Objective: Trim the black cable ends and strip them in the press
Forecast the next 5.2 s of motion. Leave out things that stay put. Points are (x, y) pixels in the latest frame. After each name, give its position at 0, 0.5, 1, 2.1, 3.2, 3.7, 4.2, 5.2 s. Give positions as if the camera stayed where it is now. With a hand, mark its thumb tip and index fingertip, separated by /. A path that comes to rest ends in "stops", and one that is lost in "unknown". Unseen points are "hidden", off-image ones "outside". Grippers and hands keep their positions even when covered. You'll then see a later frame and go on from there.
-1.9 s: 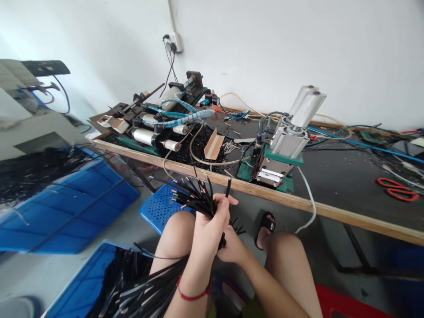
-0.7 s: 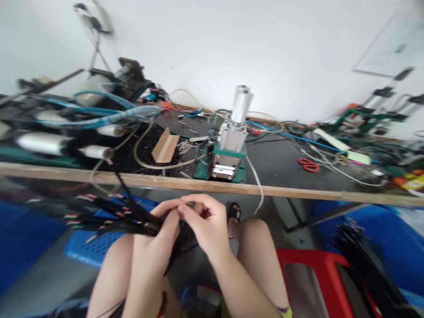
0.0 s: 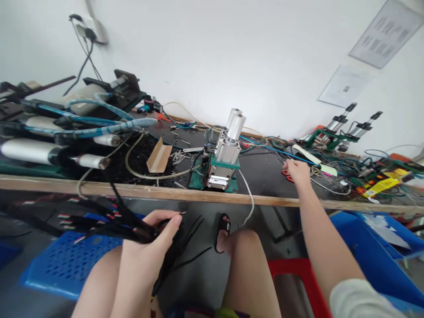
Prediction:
bundle of black cables: (129, 227) (111, 242) (105, 247) (131, 242) (133, 245) (135, 246) (134, 247) (127, 246)
red-handled scissors: (288, 172) (291, 176) (295, 179) (213, 242) (224, 246) (230, 243) (233, 243) (281, 197)
left hand: (178, 217)/(173, 221) (168, 220)/(162, 235) (161, 227)/(153, 242) (175, 236)/(162, 251) (176, 242)/(161, 255) (180, 242)/(164, 256) (181, 243)/(163, 256) (176, 237)/(159, 256)

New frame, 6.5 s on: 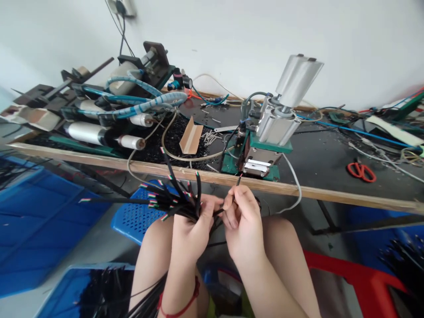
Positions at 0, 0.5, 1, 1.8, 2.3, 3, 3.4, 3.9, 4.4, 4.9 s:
bundle of black cables: (185, 207) (173, 194) (185, 186) (194, 184) (189, 182) (195, 177) (194, 176) (196, 180) (185, 184) (185, 180)
left hand: (213, 195)/(219, 204) (198, 169)/(197, 204) (194, 169)/(207, 192) (228, 179)/(223, 179) (221, 175)/(220, 181) (211, 170)/(220, 165) (215, 169)/(223, 170) (231, 174)/(227, 180) (221, 180)/(221, 186) (215, 171)/(219, 170)
right hand: (234, 185)/(231, 196) (250, 177)/(234, 196) (249, 176)/(242, 192) (231, 184)/(242, 200) (222, 189)/(227, 205) (253, 169)/(251, 189) (248, 171)/(254, 195) (228, 190)/(244, 206) (224, 191)/(224, 211) (239, 182)/(235, 202)

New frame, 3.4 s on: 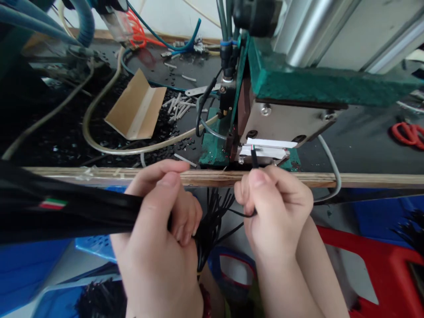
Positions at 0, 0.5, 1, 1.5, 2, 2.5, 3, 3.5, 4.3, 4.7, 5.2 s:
bundle of black cables: (99, 212) (120, 212) (56, 251) (77, 225) (91, 209) (106, 203) (119, 198) (121, 199) (123, 224) (101, 233) (107, 209)
left hand: (176, 171)/(190, 174) (210, 181)/(203, 194) (175, 214)/(185, 218) (166, 183)/(180, 177) (186, 187)/(188, 179) (185, 177)/(196, 179) (189, 171)/(202, 178) (191, 170)/(201, 177) (214, 200)/(214, 196) (196, 207)/(197, 216) (188, 174)/(201, 166)
right hand: (248, 169)/(263, 217) (204, 220)/(244, 257) (183, 254)/(198, 283) (227, 205)/(222, 248) (249, 175)/(243, 205) (253, 169)/(266, 216) (250, 164)/(263, 207) (248, 165)/(261, 207) (211, 232)/(231, 271) (193, 258)/(215, 286) (255, 168)/(262, 213)

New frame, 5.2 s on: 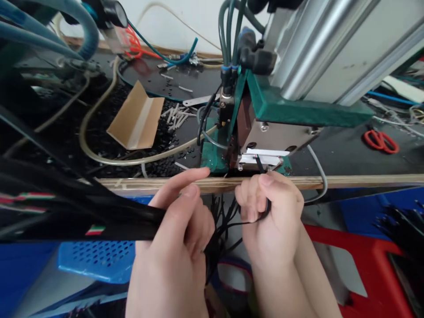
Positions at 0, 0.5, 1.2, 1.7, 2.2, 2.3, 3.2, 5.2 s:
bundle of black cables: (123, 219) (134, 218) (139, 218) (132, 231) (125, 242) (127, 236) (125, 219) hidden
left hand: (195, 182)/(207, 174) (201, 196)/(209, 181) (203, 188)/(211, 181) unknown
right hand: (256, 174)/(264, 215) (253, 171)/(265, 211) (252, 170)/(259, 210) (223, 231)/(238, 259) (210, 245)/(229, 275) (232, 222)/(235, 262) (253, 169)/(260, 208) (338, 162)/(332, 173)

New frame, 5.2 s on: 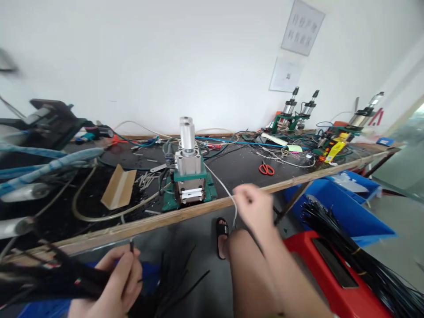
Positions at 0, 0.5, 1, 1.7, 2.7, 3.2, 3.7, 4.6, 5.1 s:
bundle of black cables: (76, 281) (108, 283) (109, 288) (123, 282) (126, 282) (129, 280) (129, 281) (128, 282) (121, 281)
red-handled scissors: (266, 169) hidden hidden (208, 295) (197, 297) (192, 301) (192, 299) (182, 305) (235, 211)
left hand: (140, 241)/(140, 247) (163, 261)/(161, 262) (160, 264)/(165, 269) (167, 268)/(164, 287) (166, 265)/(164, 284) (167, 266)/(163, 284) (168, 267)/(164, 284) (165, 268)/(162, 284) (165, 260)/(165, 276)

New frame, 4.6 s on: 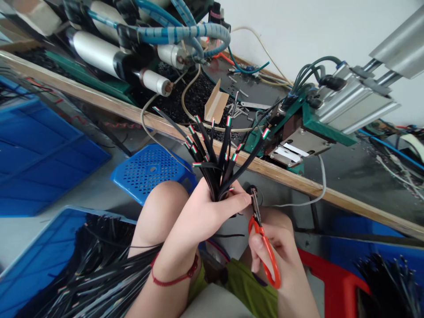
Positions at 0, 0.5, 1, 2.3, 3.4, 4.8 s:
bundle of black cables: (217, 181) (213, 176) (210, 174) (193, 183) (192, 185) (186, 170)
red-handled scissors: (262, 238) (365, 204) (377, 191) stops
left hand: (253, 196)/(247, 206) (257, 190)/(249, 202) (257, 191)/(251, 190) (252, 206)/(252, 206) (256, 219)/(254, 220) (232, 178)/(231, 185)
right hand: (249, 233)/(254, 260) (346, 195)/(354, 210) unknown

